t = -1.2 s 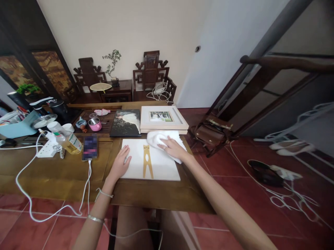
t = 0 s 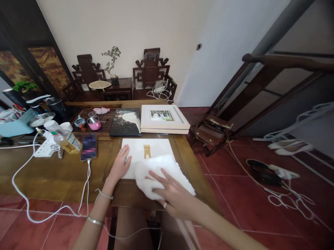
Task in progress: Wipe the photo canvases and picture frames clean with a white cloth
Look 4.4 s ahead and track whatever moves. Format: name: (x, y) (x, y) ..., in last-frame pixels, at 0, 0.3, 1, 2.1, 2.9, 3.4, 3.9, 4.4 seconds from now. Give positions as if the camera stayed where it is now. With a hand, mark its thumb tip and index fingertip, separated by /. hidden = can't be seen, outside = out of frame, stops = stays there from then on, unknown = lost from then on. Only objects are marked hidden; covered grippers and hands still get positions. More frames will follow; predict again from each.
white cloth: (161, 176) (158, 145) (153, 149) (142, 162) (142, 143) (178, 179) (166, 143) (181, 179)
left hand: (131, 156)/(132, 147) (131, 156)/(132, 147) (129, 155)/(132, 147) (118, 150)/(124, 142) (130, 155)/(131, 148) stops
right hand: (162, 198)/(151, 195) (149, 148)/(145, 145) (145, 156)/(141, 151) (133, 183)/(128, 178) (134, 141)/(134, 142) (178, 195)/(174, 198) (159, 142)/(157, 143) (178, 189)/(174, 188)

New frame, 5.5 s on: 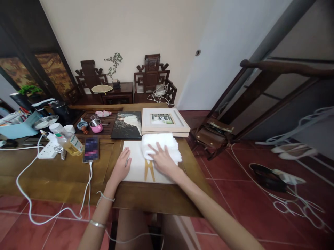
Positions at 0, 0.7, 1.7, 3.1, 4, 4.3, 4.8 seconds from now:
white cloth: (161, 147) (157, 147) (146, 160) (177, 179) (178, 181) (168, 148) (162, 168)
left hand: (131, 158)/(132, 150) (131, 158)/(132, 150) (124, 154)/(126, 146) (132, 161)/(132, 149) (133, 161)/(133, 149) (133, 161)/(132, 149) (131, 159)/(132, 150)
right hand: (159, 160)/(148, 155) (152, 156)/(143, 150) (137, 179)/(131, 176) (184, 202)/(167, 198) (196, 208)/(176, 205) (163, 157)/(154, 150) (169, 187)/(154, 180)

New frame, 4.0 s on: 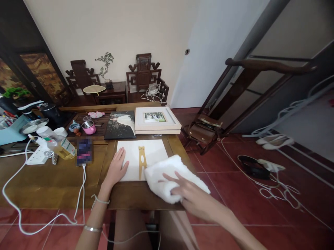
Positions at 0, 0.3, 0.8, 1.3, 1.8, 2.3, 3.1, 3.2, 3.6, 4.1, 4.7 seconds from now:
white cloth: (172, 178) (162, 147) (157, 166) (135, 168) (165, 147) (176, 184) (155, 182) (154, 174) (148, 147) (145, 153) (146, 163)
left hand: (128, 161)/(127, 150) (128, 162)/(126, 150) (126, 160)/(127, 150) (113, 153)/(118, 147) (127, 161)/(128, 152) stops
right hand: (190, 203)/(170, 202) (157, 156)/(148, 149) (163, 185)/(149, 179) (136, 189)/(124, 190) (166, 158)/(157, 154) (189, 208)/(167, 207) (161, 208)/(143, 204) (162, 196)/(146, 193) (139, 161)/(132, 155) (146, 168)/(137, 163) (153, 174)/(142, 176)

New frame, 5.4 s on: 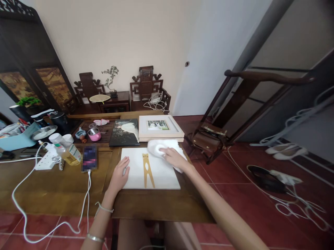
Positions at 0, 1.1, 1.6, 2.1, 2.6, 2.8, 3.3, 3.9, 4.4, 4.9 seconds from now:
white cloth: (166, 151) (161, 188) (152, 154) (154, 168) (151, 176) (151, 180) (139, 165) (144, 156) (165, 154) (170, 170)
left hand: (129, 167)/(131, 159) (129, 167)/(132, 159) (129, 167)/(132, 159) (129, 167)/(131, 158) (129, 168)/(131, 159) (129, 167)/(132, 159) (122, 163)/(125, 154) (130, 168)/(133, 160) stops
right hand: (164, 156)/(155, 153) (170, 217)/(154, 215) (145, 167)/(138, 162) (153, 181)/(145, 176) (145, 199)/(136, 193) (153, 201)/(145, 197) (131, 184)/(126, 179) (134, 159)/(132, 160) (158, 156)/(155, 153) (170, 184)/(166, 183)

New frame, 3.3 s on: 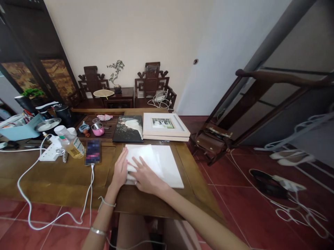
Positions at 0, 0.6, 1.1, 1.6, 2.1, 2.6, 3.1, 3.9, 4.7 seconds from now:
white cloth: (142, 161) (148, 153) (169, 152) (174, 169) (172, 168) (161, 153) (160, 181) (158, 188) (156, 182)
left hand: (126, 158)/(129, 149) (133, 164)/(136, 157) (133, 164)/(135, 157) (133, 164)/(136, 157) (133, 164)/(135, 156) (133, 164)/(135, 156) (133, 165)/(136, 157) (133, 164)/(136, 156) (131, 161)/(133, 153)
right hand: (133, 180)/(128, 174) (137, 156)/(136, 156) (162, 154)/(158, 151) (174, 182)/(169, 181) (170, 181)/(166, 181) (152, 157)/(147, 156) (160, 200)/(153, 197) (162, 210)/(152, 210) (154, 200)/(146, 204)

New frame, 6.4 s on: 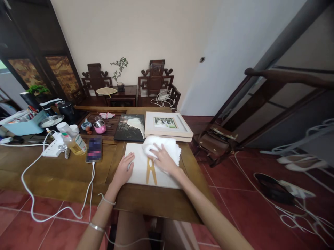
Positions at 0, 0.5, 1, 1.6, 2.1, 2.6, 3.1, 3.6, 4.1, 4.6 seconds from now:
white cloth: (161, 151) (159, 177) (153, 167) (159, 151) (162, 173) (166, 153) (160, 181) (171, 153) (178, 163) (181, 172)
left hand: (133, 163)/(138, 156) (134, 163)/(138, 156) (133, 163)/(138, 156) (133, 162)/(137, 155) (130, 160)/(131, 152) (135, 164)/(137, 156) stops
right hand: (152, 156)/(148, 154) (160, 190)/(155, 189) (153, 186)/(141, 181) (152, 159)/(145, 155) (168, 192)/(157, 191) (157, 156)/(151, 154) (168, 201)/(152, 199) (170, 166)/(162, 163) (174, 176)/(166, 174) (178, 186)/(171, 186)

